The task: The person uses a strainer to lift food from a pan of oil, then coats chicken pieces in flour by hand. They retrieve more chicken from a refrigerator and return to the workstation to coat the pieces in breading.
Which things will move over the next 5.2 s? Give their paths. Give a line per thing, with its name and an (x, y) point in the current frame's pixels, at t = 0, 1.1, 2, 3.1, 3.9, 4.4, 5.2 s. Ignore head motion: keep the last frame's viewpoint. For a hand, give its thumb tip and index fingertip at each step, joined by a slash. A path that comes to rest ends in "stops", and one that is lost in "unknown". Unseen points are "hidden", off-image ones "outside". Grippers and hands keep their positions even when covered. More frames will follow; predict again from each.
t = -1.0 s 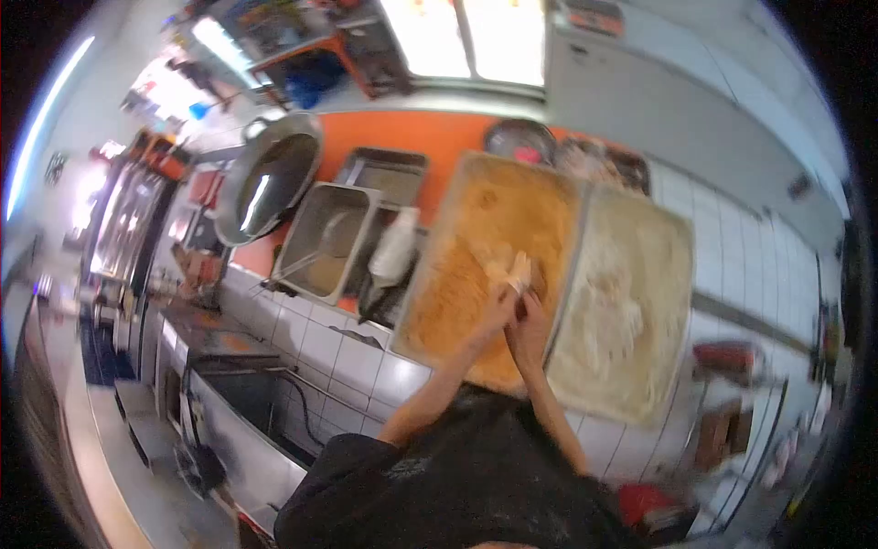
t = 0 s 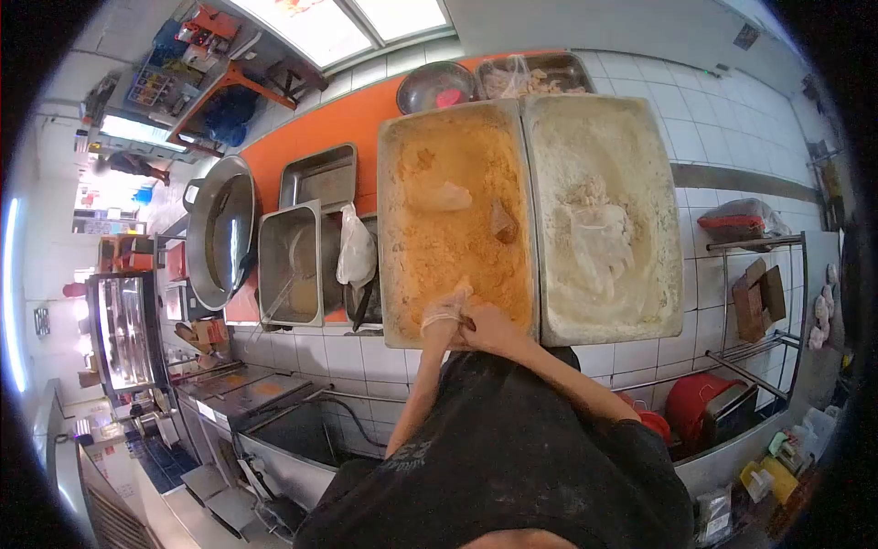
chicken piece: (503, 221) (508, 213) (502, 303) (510, 306) (500, 283) (502, 296) (505, 291)
left hand: (463, 290)/(461, 292) (517, 215)/(511, 200) (503, 299)/(500, 285) (520, 304)/(513, 300) (502, 288)/(497, 280) (510, 295)/(501, 293) (513, 297)/(510, 286)
right hand: (464, 318)/(469, 313) (623, 308)/(618, 320) (602, 370)/(595, 378) (593, 353)/(585, 361) stops

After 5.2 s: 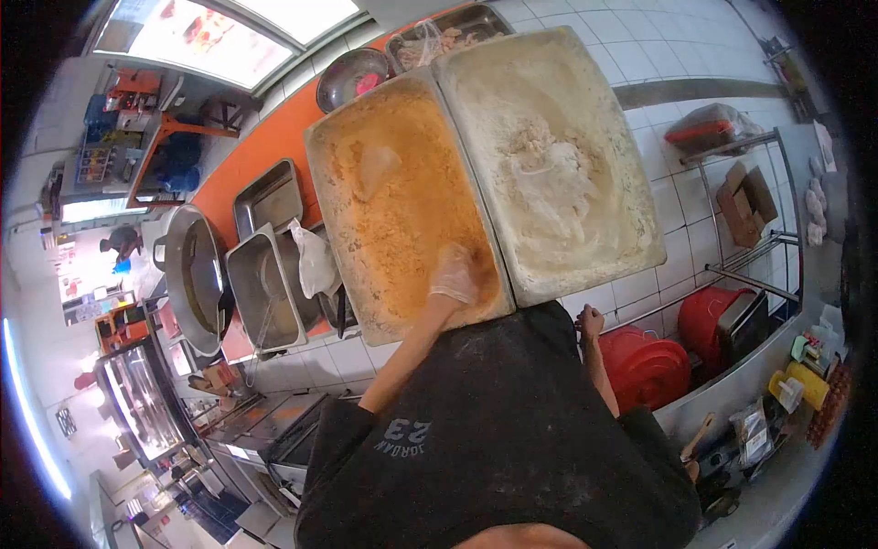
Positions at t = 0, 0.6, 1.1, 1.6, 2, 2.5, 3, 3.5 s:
chicken piece: (468, 261) hidden hidden hidden (453, 279) (458, 285) (458, 285) hidden
left hand: (477, 265)/(472, 254) (433, 304)/(430, 291) (448, 238)/(463, 240) (478, 263)/(491, 267) (452, 247)/(460, 245) (423, 264)/(418, 251) (402, 285)/(413, 273) (403, 318)/(418, 300)
right hand: (586, 299)/(581, 309) (585, 334)/(578, 337) (556, 393)/(545, 395) (574, 375)/(563, 377) (584, 346)/(576, 350) (495, 345)/(506, 342) (394, 298)/(402, 290) (447, 314)/(456, 298)

